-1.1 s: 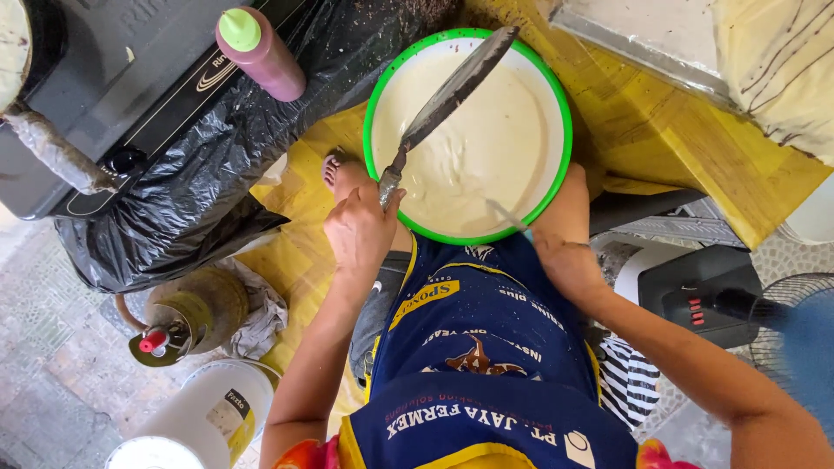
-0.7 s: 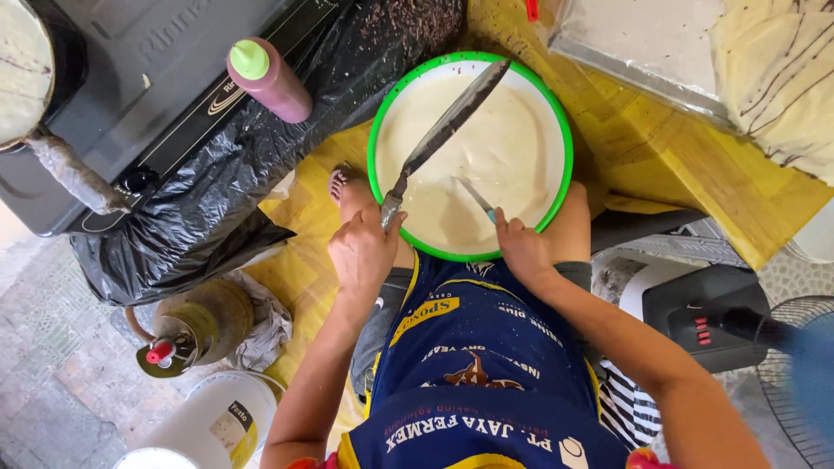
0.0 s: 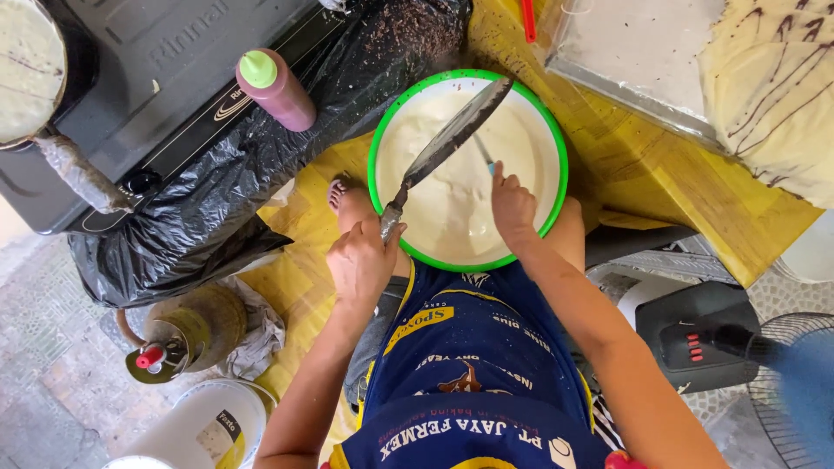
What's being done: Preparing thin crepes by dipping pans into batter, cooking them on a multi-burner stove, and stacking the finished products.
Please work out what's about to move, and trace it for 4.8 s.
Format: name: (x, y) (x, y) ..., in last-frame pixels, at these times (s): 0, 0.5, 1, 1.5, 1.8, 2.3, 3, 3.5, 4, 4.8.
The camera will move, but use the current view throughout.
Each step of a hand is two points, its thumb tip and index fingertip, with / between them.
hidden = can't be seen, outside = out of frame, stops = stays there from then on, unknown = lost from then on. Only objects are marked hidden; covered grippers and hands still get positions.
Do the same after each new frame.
black crepe pan with wrapped handle: (457, 132) (463, 131) (467, 133) (459, 133) (458, 135) (460, 130) (449, 134) (449, 134) (429, 134) (397, 148)
ladle with green and blue handle: (485, 154) (491, 202) (496, 250) (505, 189) (492, 151) (540, 199) (487, 251) (535, 211) (522, 247) (536, 260)
left hand: (408, 228)/(375, 232) (411, 230)/(378, 237) (415, 230)/(383, 233) (410, 231)/(377, 233) (408, 233)/(376, 227) (412, 229)/(379, 230) (404, 237)/(372, 232) (403, 239)/(371, 232) (401, 240)/(383, 246) (386, 239)/(382, 265)
right hand: (508, 187)/(500, 167) (512, 247)/(508, 220) (535, 283)/(519, 261) (534, 223)/(521, 202) (517, 183)/(507, 162) (560, 233)/(555, 210) (496, 265)/(497, 264) (554, 259)/(563, 240) (529, 257)/(530, 249) (452, 67)/(460, 45)

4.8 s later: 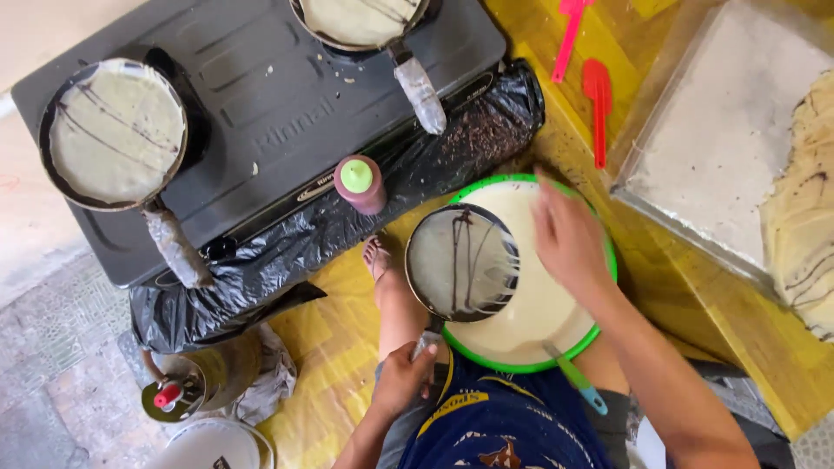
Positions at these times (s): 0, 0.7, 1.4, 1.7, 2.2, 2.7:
black crepe pan with wrapped handle: (461, 262) outside (363, 4) stops
black crepe pan with wrapped handle: (361, 13) outside outside outside (529, 103) (250, 287)
left hand: (436, 344)/(428, 368) (399, 62)/(413, 86) (415, 129)/(448, 140) (409, 229)/(440, 249) (599, 304)/(569, 249) (331, 417)/(324, 421)
right hand: (531, 209)/(538, 184) (635, 111)/(596, 78) outside outside (587, 254)/(558, 266) (341, 215)/(381, 160)

